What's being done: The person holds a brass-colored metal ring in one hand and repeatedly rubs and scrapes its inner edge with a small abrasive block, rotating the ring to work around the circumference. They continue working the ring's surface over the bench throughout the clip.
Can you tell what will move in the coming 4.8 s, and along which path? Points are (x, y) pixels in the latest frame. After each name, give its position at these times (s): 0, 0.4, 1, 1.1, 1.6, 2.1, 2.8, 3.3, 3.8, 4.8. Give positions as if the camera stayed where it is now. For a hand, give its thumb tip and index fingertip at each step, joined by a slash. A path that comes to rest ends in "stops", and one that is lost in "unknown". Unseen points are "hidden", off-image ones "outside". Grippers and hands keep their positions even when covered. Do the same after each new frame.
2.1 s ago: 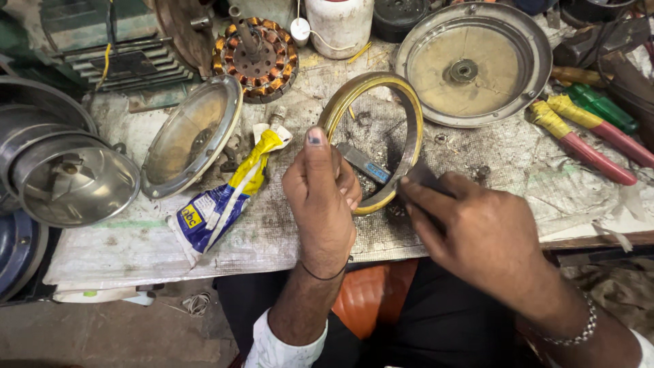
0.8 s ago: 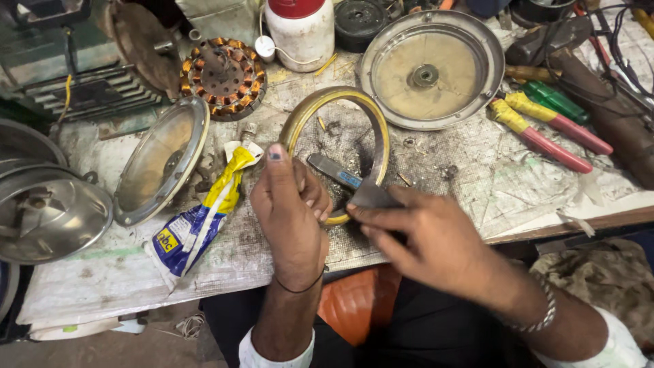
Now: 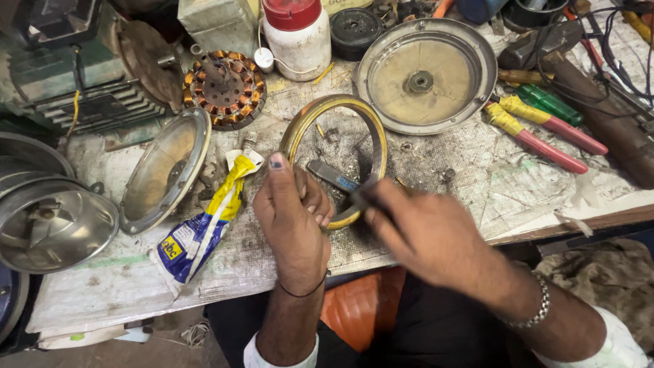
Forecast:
brass-colored metal ring: (333, 162) (336, 161) (339, 159) (339, 159) (339, 159) (339, 159) (338, 160) (348, 160) stops
dark gray abrasive block: (370, 199) (397, 183) (408, 172) (409, 169) (385, 201) (396, 186) (397, 186) (382, 204) (387, 201) (371, 211)
left hand: (270, 160)/(297, 196) (278, 160)/(301, 195) (279, 159)/(304, 196) (278, 160)/(303, 197) (280, 159)/(304, 196) (281, 160)/(307, 196) (280, 160)/(306, 196) (298, 164)/(320, 193) (295, 163)/(318, 193) (304, 164)/(325, 191)
right hand: (372, 221)/(376, 203) (393, 206)/(402, 153) (423, 167)/(422, 135) (425, 171)/(429, 133) (408, 242)/(381, 199) (400, 222)/(383, 181) (385, 214)/(381, 191) (373, 231)/(365, 205) (381, 223)/(374, 194) (370, 238)/(357, 210)

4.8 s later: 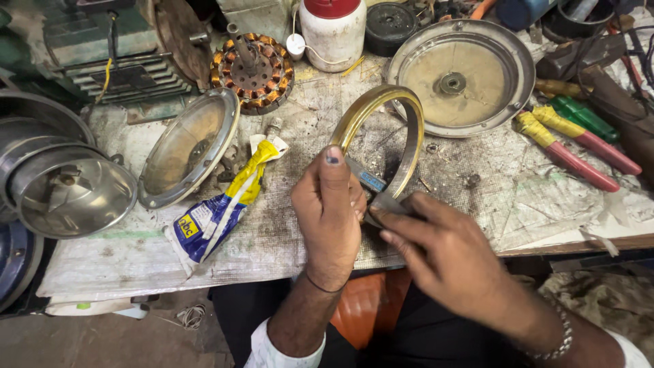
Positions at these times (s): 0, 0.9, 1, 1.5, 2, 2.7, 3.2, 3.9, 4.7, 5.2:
brass-colored metal ring: (376, 152) (375, 152) (375, 151) (382, 151) (367, 152) (366, 150) (350, 164) (360, 156) (363, 156) (368, 154)
dark gray abrasive block: (391, 210) (397, 196) (420, 176) (401, 199) (400, 206) (424, 180) (409, 185) (389, 213) (384, 218) (400, 200)
left hand: (331, 155)/(348, 185) (329, 151)/(347, 183) (328, 152)/(346, 184) (340, 155)/(358, 184) (315, 149)/(334, 184) (312, 151)/(333, 187) (275, 141)/(318, 153) (304, 151)/(324, 180) (307, 150)/(327, 181) (319, 158)/(339, 183)
right hand: (387, 236)/(378, 206) (394, 226)/(377, 200) (414, 197)/(408, 171) (389, 227)/(377, 195) (399, 236)/(385, 205) (411, 212)/(406, 181) (409, 229)/(391, 192) (388, 239)/(375, 211) (389, 241)/(377, 215) (398, 229)/(390, 194)

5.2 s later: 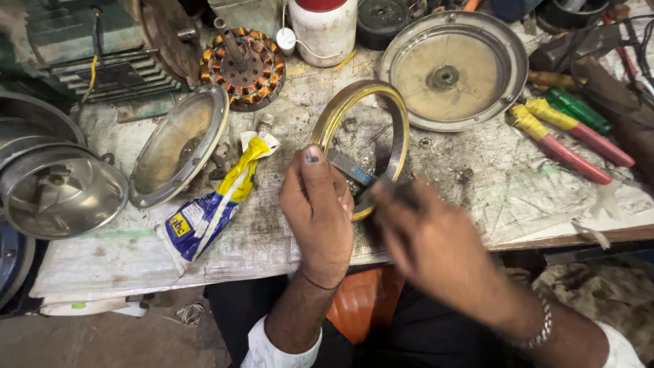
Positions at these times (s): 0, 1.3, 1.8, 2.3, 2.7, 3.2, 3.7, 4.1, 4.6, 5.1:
dark gray abrasive block: (393, 195) (395, 187) (379, 208) (375, 204) (378, 202) (395, 180) (380, 195) (372, 203) (382, 187) (373, 215)
left hand: (310, 154)/(331, 179) (308, 153)/(330, 179) (319, 155)/(339, 176) (319, 153)/(340, 174) (323, 154)/(345, 172) (323, 156)/(345, 169) (318, 157)/(340, 174) (317, 156)/(337, 176) (318, 155)/(338, 173) (324, 152)/(343, 171)
right hand: (392, 225)/(384, 189) (387, 213)/(382, 194) (381, 237)/(371, 209) (376, 230)/(365, 200) (382, 225)/(371, 196) (398, 207)/(393, 181) (395, 221)/(373, 197) (395, 236)/(367, 203) (405, 225)/(385, 189) (390, 245)/(367, 211)

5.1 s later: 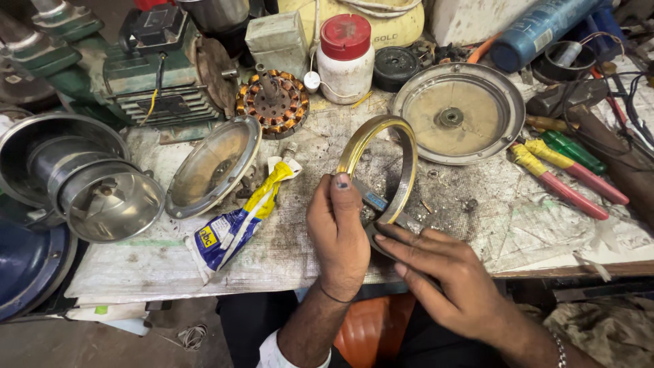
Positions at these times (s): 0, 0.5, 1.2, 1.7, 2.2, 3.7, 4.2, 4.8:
brass-colored metal ring: (377, 178) (376, 176) (377, 175) (377, 177) (379, 177) (386, 174) (387, 177) (391, 178)
dark gray abrasive block: (384, 239) (406, 210) (411, 208) (407, 221) (392, 234) (407, 209) (395, 226) (399, 227)
left hand: (341, 178)/(358, 197) (343, 179)/(359, 197) (341, 180)/(357, 197) (344, 180)/(357, 199) (344, 181)/(359, 196) (357, 182)/(361, 199) (358, 183)/(362, 202) (364, 185)/(366, 200)
right hand: (400, 269)/(379, 235) (410, 246)/(403, 209) (415, 239)/(414, 210) (414, 249)/(404, 224) (403, 258)/(389, 229) (420, 240)/(412, 215) (405, 252)/(388, 231) (407, 248)/(393, 232)

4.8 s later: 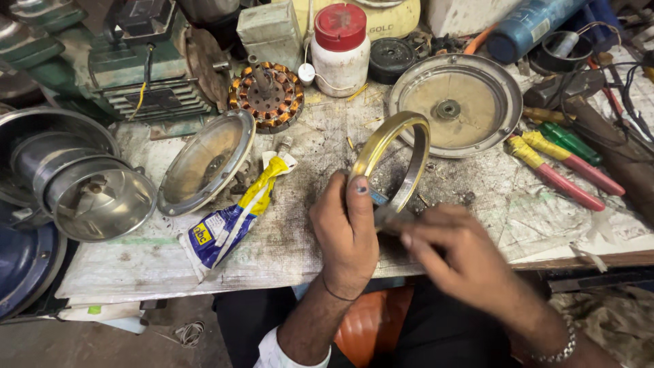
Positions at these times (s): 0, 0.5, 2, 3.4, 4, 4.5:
brass-colored metal ring: (388, 172) (390, 168) (394, 170) (402, 165) (406, 168) (419, 169)
dark gray abrasive block: (396, 221) (405, 201) (396, 221) (416, 189) (405, 218) (407, 235)
left hand: (360, 179)/(363, 194) (363, 179)/(363, 195) (368, 181)/(366, 157) (373, 184)/(367, 160) (383, 192)/(369, 162) (399, 198)/(384, 167)
right hand: (404, 243)/(390, 226) (416, 233)/(409, 208) (407, 240)/(393, 215) (425, 219)/(419, 201) (410, 242)/(396, 224) (407, 247)/(391, 227)

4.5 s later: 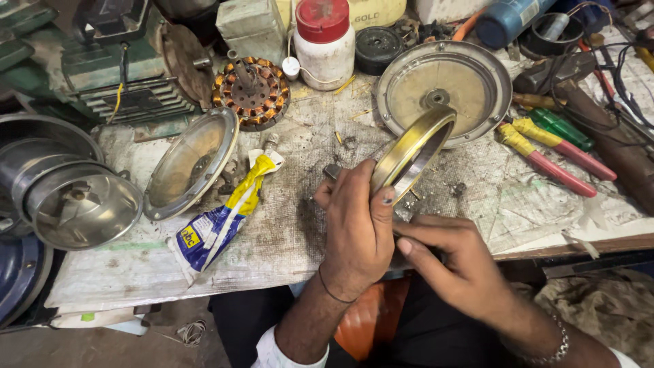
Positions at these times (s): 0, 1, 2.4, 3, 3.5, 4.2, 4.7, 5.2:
brass-colored metal ring: (409, 162) (362, 161) (353, 168) (350, 165) (355, 166) (353, 168) (359, 169) (353, 178)
dark gray abrasive block: (400, 229) (398, 192) (389, 211) (380, 217) (395, 186) (378, 212) (394, 191) (366, 227)
left hand: (389, 192)/(373, 160) (327, 165)/(338, 177) (311, 160)/(328, 181) (307, 156)/(324, 172) (319, 161)/(332, 177) (315, 161)/(327, 179) (321, 162)/(333, 178) (307, 162)/(319, 160)
right hand: (399, 241)/(383, 221) (404, 223)/(398, 200) (393, 237)/(393, 211) (390, 237)/(384, 219) (401, 214)/(401, 200) (383, 232)/(373, 204) (396, 219)/(390, 195) (371, 248)/(363, 218)

